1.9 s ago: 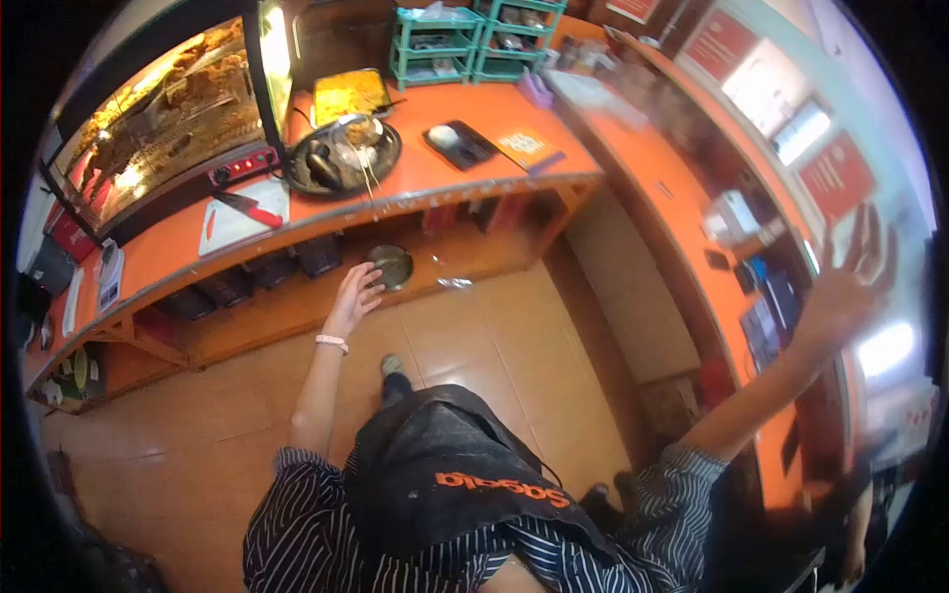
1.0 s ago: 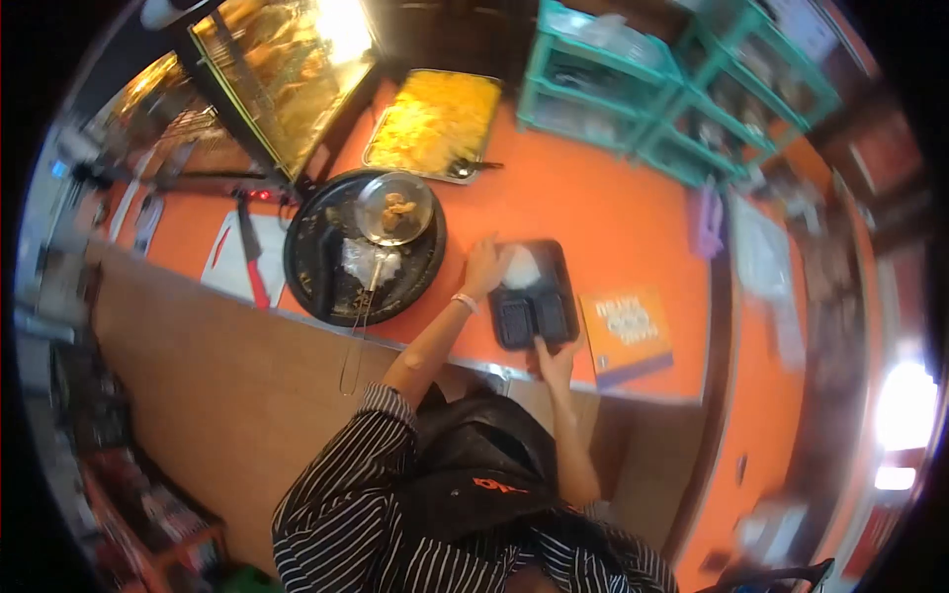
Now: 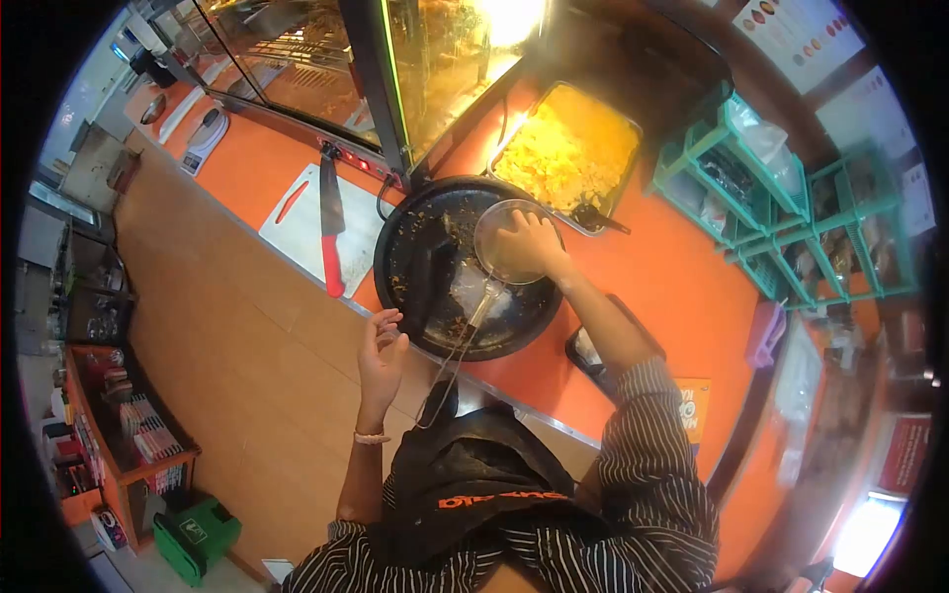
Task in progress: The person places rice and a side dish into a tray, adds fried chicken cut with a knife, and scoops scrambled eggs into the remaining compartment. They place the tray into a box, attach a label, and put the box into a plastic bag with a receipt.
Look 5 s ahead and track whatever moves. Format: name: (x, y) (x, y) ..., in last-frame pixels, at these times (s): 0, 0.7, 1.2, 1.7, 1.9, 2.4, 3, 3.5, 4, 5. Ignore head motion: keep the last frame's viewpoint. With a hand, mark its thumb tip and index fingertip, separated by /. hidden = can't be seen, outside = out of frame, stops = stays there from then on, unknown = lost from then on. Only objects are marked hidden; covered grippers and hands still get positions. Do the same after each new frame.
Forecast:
small fried side dish pieces: (563, 277) (613, 315) stops
red-handled knife: (331, 225) (331, 225) (331, 225) (331, 225) (331, 225) (331, 225) (331, 225) (338, 218) (358, 240) (358, 240)
sliding glass warmer door: (320, 49) (320, 49) (320, 49) (320, 49) (320, 49) (320, 49) (320, 49) (325, 41) (292, 34) (209, 43)
left hand: (406, 336)/(396, 312) (373, 309)/(370, 287) (459, 287)/(471, 267) (433, 291)/(437, 268) (482, 317)/(471, 295) (487, 374)/(484, 369) (312, 380)/(316, 371) (265, 246)/(256, 234) (281, 88)/(271, 66) (211, 116)/(204, 100)
right hand: (518, 260)/(500, 235) (603, 326)/(616, 313) (476, 327)/(474, 300) (469, 352)/(482, 317) (483, 341)/(503, 311) (523, 358)/(537, 361) (358, 334)/(363, 296) (286, 88)/(338, 71) (259, 93)/(295, 54) outside

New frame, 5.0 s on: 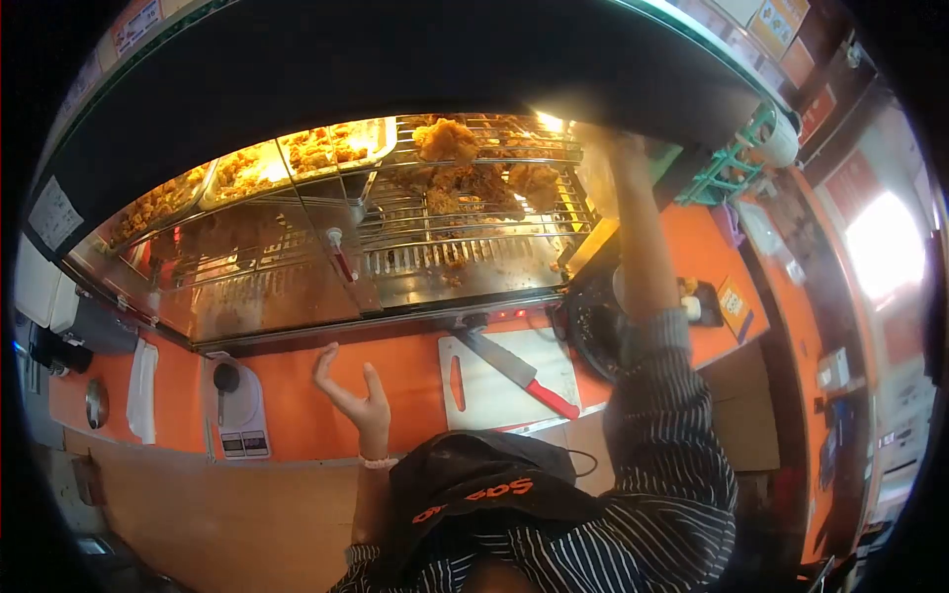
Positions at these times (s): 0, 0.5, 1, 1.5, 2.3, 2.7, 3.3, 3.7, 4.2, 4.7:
red-handled knife: (517, 372) (517, 372) (517, 372) (538, 370) (505, 422) (525, 422) (532, 417) (539, 415) (558, 376) (558, 376)
sliding glass warmer door: (252, 259) (260, 258) (363, 248) (445, 230) stops
fried chicken cutlet: hidden hidden (491, 388) (499, 391) (498, 394) (509, 389) (503, 395) (521, 381) (504, 392) (543, 375)
left hand: (361, 363)/(332, 350) (393, 295)/(351, 263) (468, 308)/(444, 263) (450, 390)/(444, 362) (516, 368)/(516, 350) (534, 355)/(533, 337) (546, 360)/(547, 346) (535, 336)/(536, 321) (459, 377)/(448, 358) (465, 362)/(452, 342)
right hand: (563, 97)/(589, 76) (579, 122)/(577, 89) (496, 389)/(485, 377) (569, 393)/(572, 385) (540, 437)/(534, 450) (551, 437)/(540, 449) (555, 435)/(550, 450) (572, 426)/(575, 441) (495, 392)/(523, 358) (534, 366)/(539, 360)

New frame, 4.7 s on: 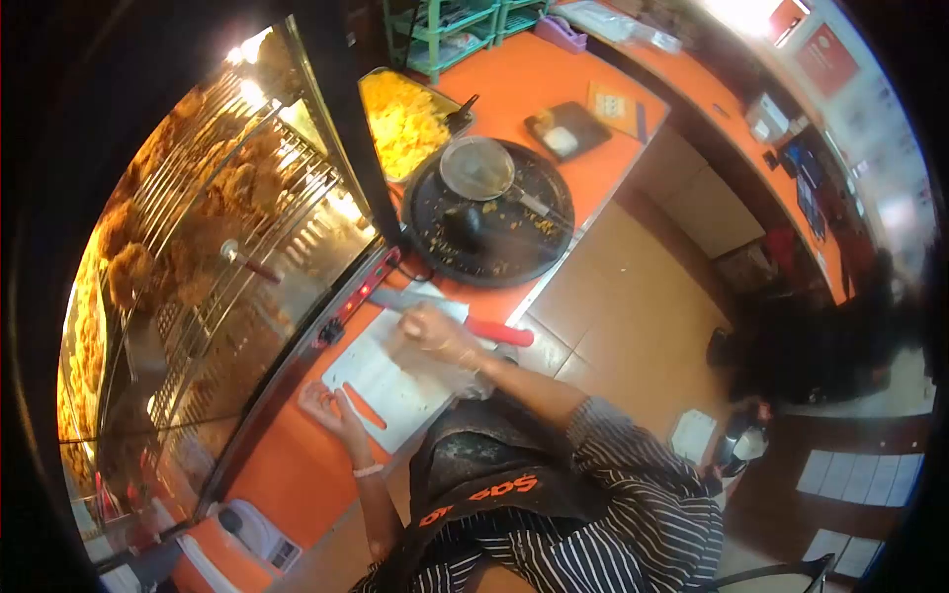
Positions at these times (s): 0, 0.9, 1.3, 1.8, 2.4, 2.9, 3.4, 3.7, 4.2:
fried chicken cutlet: (415, 344) (589, 132) stops
black serving spoon: (460, 116) (460, 116) (460, 116) (459, 119) (434, 119) (435, 134) (451, 112) (432, 115) (444, 134)
left hand: (336, 390)/(311, 382) (575, 221)/(548, 198) (464, 274)/(464, 265) (395, 359)/(373, 355) (449, 193)/(427, 183) (442, 209)/(417, 206) (439, 255)/(414, 261) (443, 254)/(416, 261) (451, 271)/(423, 274)
right hand: (404, 338)/(406, 328) (572, 120)/(569, 104) (483, 287)/(464, 278) (468, 106)/(462, 103) (452, 114)/(441, 114) (454, 141)/(449, 141) (456, 104)/(455, 110) (441, 116)/(427, 105) (462, 124)/(450, 124)

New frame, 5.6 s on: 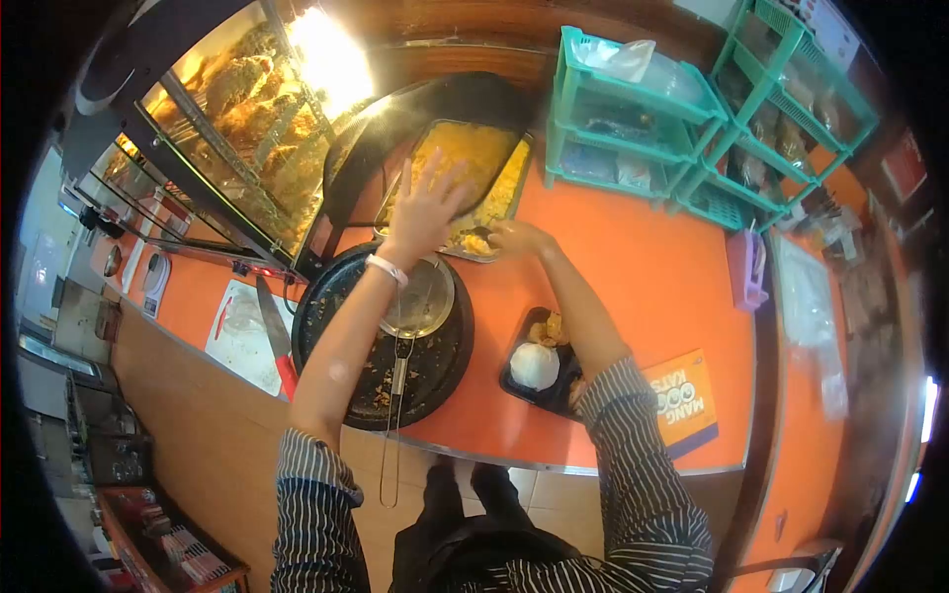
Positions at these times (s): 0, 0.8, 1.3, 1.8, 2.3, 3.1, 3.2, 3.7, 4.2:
black serving spoon: (479, 236) (625, 346) (599, 258) (485, 236) stops
black mesh food cover: (430, 148) (433, 129) (437, 127) (421, 118) (455, 50) (479, 39) (489, 41) (505, 35) (505, 35)
portion of scrambled eggs: (472, 240) (619, 345) (599, 362) stops
left hand: (445, 218)/(471, 182) (451, 155)/(497, 124) (455, 153)/(493, 116) (435, 142)/(451, 107) (482, 43)/(504, 12) (487, 5)/outside (495, 13)/outside (600, 51)/outside (707, 235)/(696, 215)
right hand: (489, 239)/(491, 241) (631, 353)/(621, 357) (602, 295)/(609, 274) (499, 215)/(516, 208) (511, 209)/(516, 194) (586, 228)/(594, 215) (657, 224)/(652, 224) (700, 208)/(704, 204) (705, 213)/(710, 207)

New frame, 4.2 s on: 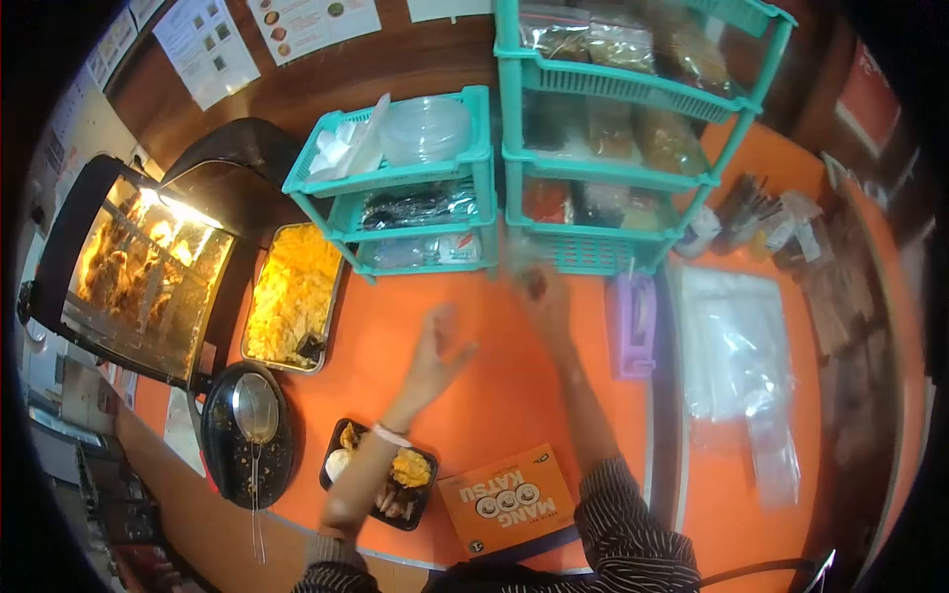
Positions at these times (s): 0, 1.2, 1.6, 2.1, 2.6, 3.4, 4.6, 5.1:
green sauce packet: (525, 270) (268, 537) (277, 540) (276, 526) (271, 512) (324, 420) (269, 444) (270, 471)
left hand: (468, 337)/(458, 311) (274, 539)/(270, 533) (281, 539)/(274, 532) (276, 527)/(271, 518) (274, 515)/(270, 505) (316, 414)/(311, 400) (265, 436)/(269, 430) (262, 462)/(270, 456)
right hand: (519, 284)/(527, 273) (641, 137)/(653, 100) (622, 129)/(636, 116) (626, 58)/(650, 41) (655, 23)/(663, 34) (350, 380)/(348, 375) unknown

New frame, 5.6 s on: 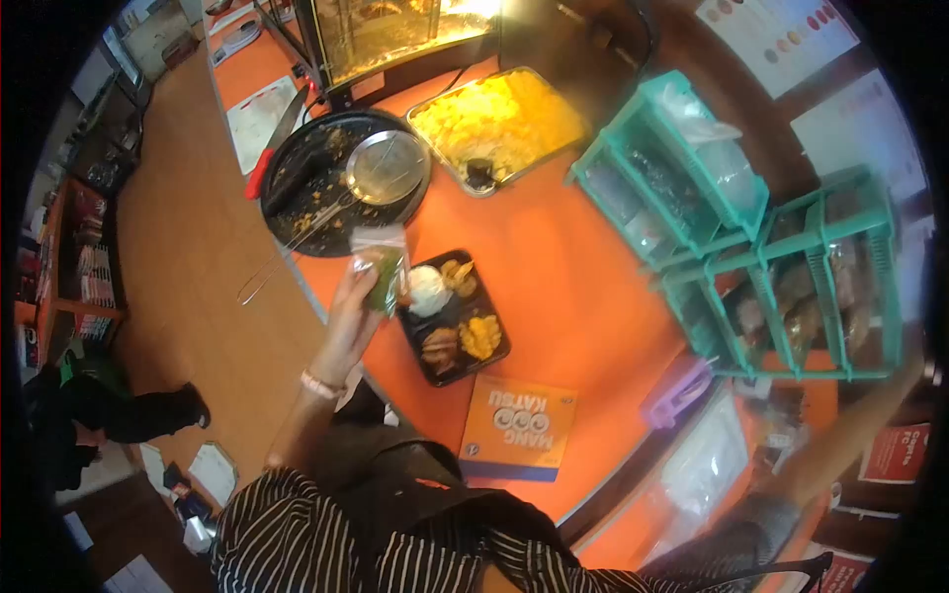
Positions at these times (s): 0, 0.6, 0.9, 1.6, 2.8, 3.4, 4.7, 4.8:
green sauce packet: (381, 271) (484, 342) (482, 338) (479, 336) (487, 338) stops
orange Mang Katsu box sleeve: (519, 428) (519, 428) (519, 428) (519, 428) (585, 441) (549, 476) (544, 449) (537, 455)
left hand: (372, 270)/(382, 251) (500, 343)/(508, 335) (494, 330)/(510, 316) (467, 327)/(478, 326) (545, 438)/(560, 442) (515, 454)/(547, 430) (537, 431)/(567, 407) (534, 429)/(568, 412)

